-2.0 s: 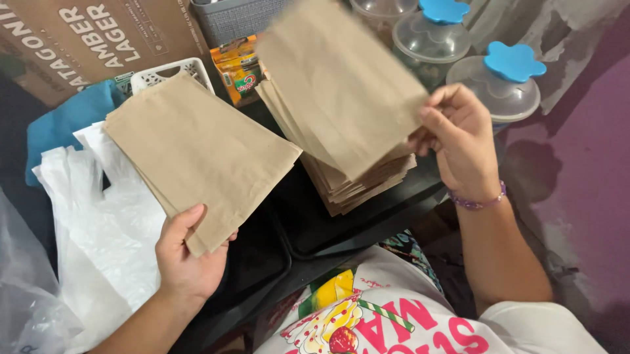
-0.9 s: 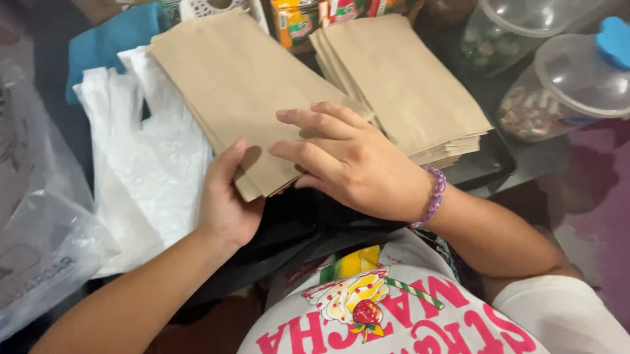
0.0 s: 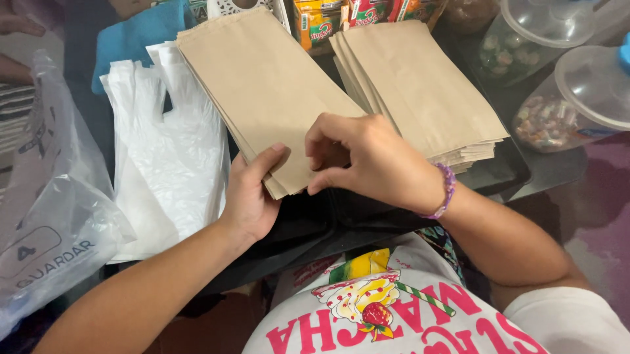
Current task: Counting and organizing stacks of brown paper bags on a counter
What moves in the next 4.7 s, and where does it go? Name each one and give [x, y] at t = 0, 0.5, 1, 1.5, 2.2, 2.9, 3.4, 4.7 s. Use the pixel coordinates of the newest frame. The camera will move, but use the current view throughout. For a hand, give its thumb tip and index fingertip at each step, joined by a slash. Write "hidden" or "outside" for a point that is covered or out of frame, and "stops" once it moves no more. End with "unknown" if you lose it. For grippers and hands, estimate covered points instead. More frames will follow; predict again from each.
bundle of brown paper bags: [266, 100] [268, 97] [279, 110] [272, 105] [279, 102] [266, 100] [264, 99] [272, 111]
brown paper bag: [270, 98] [272, 94] [350, 34] [449, 83] [446, 77] hidden hidden hidden
brown paper bag: hidden hidden [284, 107] [292, 90] [293, 92] [443, 49] [435, 82] [443, 69]
brown paper bag: hidden hidden hidden hidden hidden [258, 101] [256, 101] [283, 52]
left hand: [285, 147]/[285, 131] [285, 148]/[283, 130] [266, 152]/[275, 152] [260, 148]/[266, 133] [270, 147]/[281, 141] [283, 184]/[265, 152] [262, 158]/[260, 158] [270, 144]/[278, 143]
right hand: [307, 191]/[314, 160] [306, 172]/[306, 160] [445, 63]/[434, 59] [522, 112]/[516, 100] [374, 179]/[382, 132] [550, 86]/[621, 34] [480, 116]/[488, 111] [372, 92]/[356, 86]

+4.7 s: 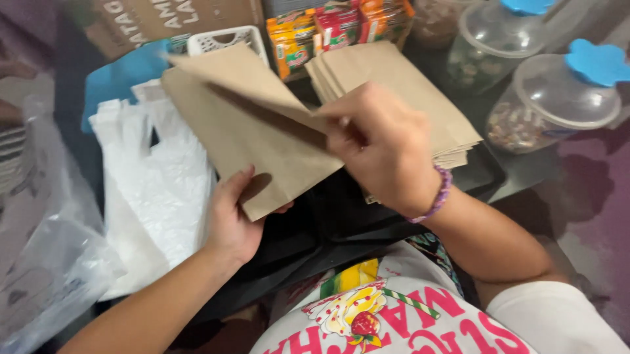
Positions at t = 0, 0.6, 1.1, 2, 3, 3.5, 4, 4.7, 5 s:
bundle of brown paper bags: [251, 140] [254, 126] [253, 128] [240, 130] [253, 127] [254, 128] [246, 129] [242, 128] [257, 136]
brown paper bag: [254, 87] [410, 103] [397, 100] [397, 100] hidden hidden hidden hidden hidden
brown paper bag: [254, 146] [256, 126] [256, 126] [240, 128] [435, 101] [402, 101] [394, 106] stops
brown paper bag: hidden hidden hidden hidden [257, 126] [258, 127] [248, 128] [242, 126] [286, 73]
left hand: [252, 171]/[259, 169] [259, 176]/[265, 173] [261, 175]/[267, 170] [241, 164]/[273, 153] [259, 176]/[272, 172] [259, 176]/[271, 175] [246, 165]/[265, 155] [234, 172]/[276, 155] [268, 173]/[261, 148]
right hand: [337, 117]/[320, 115] [486, 134]/[469, 123] [462, 133]/[486, 102] [293, 205]/[285, 179] [476, 132]/[476, 114] [448, 136]/[434, 123] [300, 212]/[292, 172] [274, 187]/[279, 184] [364, 92]/[369, 96]

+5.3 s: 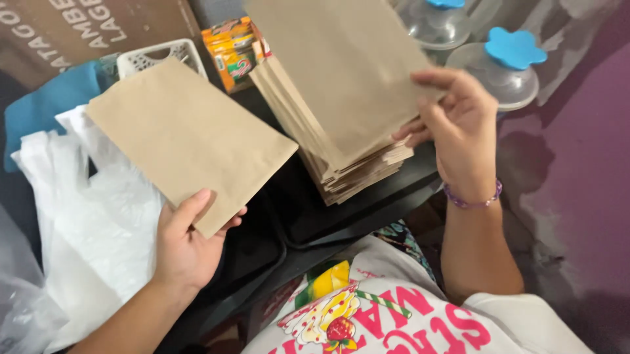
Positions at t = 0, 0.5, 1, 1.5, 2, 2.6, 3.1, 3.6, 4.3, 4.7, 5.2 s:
bundle of brown paper bags: [190, 145] [188, 142] [178, 143] [173, 143] [190, 140] [190, 141] [190, 142] [186, 141] stops
brown paper bag: [345, 74] [339, 101] [323, 107] [323, 107] hidden hidden hidden hidden hidden hidden hidden
brown paper bag: [192, 144] [188, 142] [184, 141] [173, 136] [310, 53] [353, 105] [335, 100] stops
brown paper bag: hidden hidden hidden hidden [191, 139] [194, 140] [193, 140] [186, 140] [169, 144] [170, 144] [171, 138]
left hand: [210, 194]/[218, 185] [206, 194]/[206, 194] [185, 182]/[201, 177] [161, 187]/[224, 173] [200, 186]/[212, 189] [197, 189]/[214, 180] [200, 191]/[212, 189] [205, 185]/[215, 170] [201, 172]/[210, 174] [198, 167]/[210, 170] [196, 179]/[213, 183]
right hand: [421, 96]/[413, 79] [395, 128]/[404, 109] [229, 225]/[221, 193] [209, 191]/[220, 186] [395, 94]/[409, 45] [410, 133]/[398, 122] [396, 116]/[382, 107] [279, 198]/[275, 167] [217, 214]/[230, 206] [219, 219]/[226, 208] [219, 196]/[218, 193]

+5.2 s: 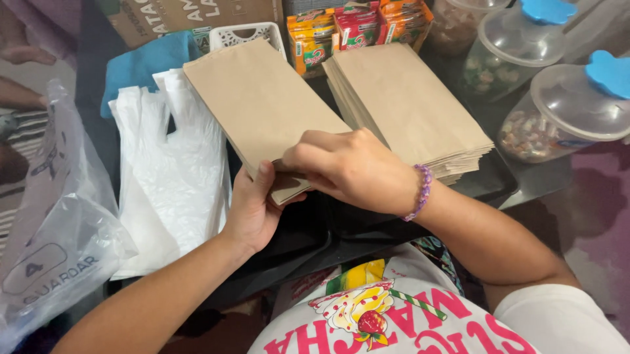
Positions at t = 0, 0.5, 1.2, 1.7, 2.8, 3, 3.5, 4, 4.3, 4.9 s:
brown paper bag: [265, 110] [299, 70] [420, 105] [405, 102] [407, 105] [407, 105] [407, 105] hidden hidden hidden
brown paper bag: hidden [266, 128] [271, 116] [271, 116] [264, 111] [265, 110] [327, 41] [421, 103] [407, 101] [406, 101]
brown paper bag: hidden hidden hidden hidden hidden hidden [276, 119] [278, 113] [277, 113] [263, 110]
left hand: [270, 154]/[280, 161] [278, 170]/[269, 157] [270, 171]/[256, 187] [273, 167]/[274, 153] [252, 149]/[283, 155] [244, 148]/[280, 139] [266, 166]/[270, 161] [266, 165]/[275, 166] [269, 163]/[278, 164] [268, 154]/[274, 136]
right hand: [296, 172]/[295, 169] [370, 112]/[348, 105] [480, 133]/[479, 115] [457, 143]/[468, 119] [289, 182]/[274, 173] [279, 193]/[288, 175] [388, 80]/[384, 71] [494, 129]/[499, 122] [466, 132]/[480, 126] [287, 189]/[281, 174]

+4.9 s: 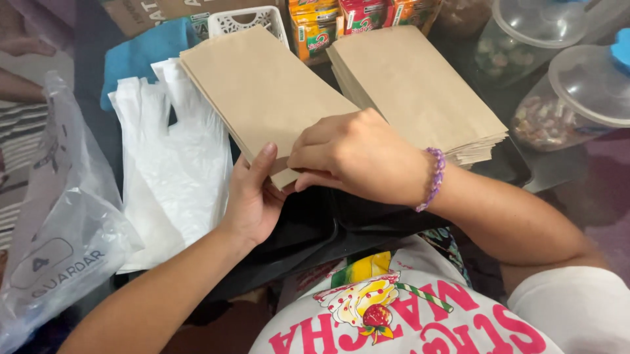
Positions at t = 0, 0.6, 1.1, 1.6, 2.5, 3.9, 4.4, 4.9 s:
bundle of brown paper bags: [265, 101] [261, 97] [275, 105] [278, 100] [267, 99] [276, 100] [276, 101] [261, 99]
brown paper bag: [267, 99] [265, 87] [408, 52] [440, 89] [430, 86] hidden hidden hidden
brown paper bag: hidden hidden [277, 105] [279, 100] [269, 98] [457, 91] [429, 83] [429, 83]
left hand: [273, 146]/[278, 126] [244, 141]/[288, 136] [276, 143]/[284, 154] [274, 145]/[277, 152] [274, 144]/[280, 129] [271, 154]/[278, 152] [275, 153]/[283, 142] [274, 149]/[274, 126]
right hand: [292, 183]/[287, 167] [295, 139]/[299, 140] [550, 51]/[574, 20] [517, 119]/[516, 126] [317, 197]/[310, 154] [519, 123]/[514, 115] [470, 111]/[497, 106] [294, 180]/[301, 156]

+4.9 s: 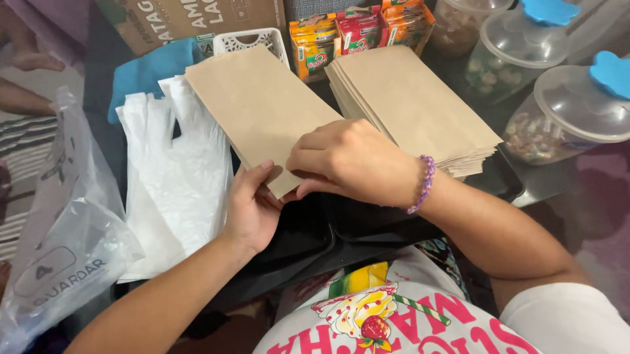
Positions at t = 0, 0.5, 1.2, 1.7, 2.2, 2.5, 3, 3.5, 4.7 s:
bundle of brown paper bags: [261, 116] [270, 134] [274, 115] [277, 116] [263, 115] [265, 114] [276, 114] [281, 112] [270, 111]
brown paper bag: [263, 114] [264, 86] [438, 111] [417, 106] [417, 106] [417, 106] hidden hidden hidden
brown paper bag: hidden [274, 148] [282, 114] [284, 115] [265, 113] [267, 106] [394, 53] [426, 111] [421, 104]
left hand: [272, 163]/[273, 141] [258, 157]/[295, 157] [267, 168]/[258, 188] [274, 167]/[267, 184] [265, 161]/[285, 156] [255, 156]/[289, 151] [274, 173]/[273, 148] [275, 172]/[273, 146] [276, 163]/[275, 147]
right hand: [291, 194]/[298, 170] [318, 126]/[313, 119] [498, 145]/[494, 133] [470, 142]/[518, 107] [293, 181]/[299, 169] [300, 164]/[296, 158] [521, 104]/[549, 72] [507, 142]/[519, 134] [301, 188]/[311, 169]

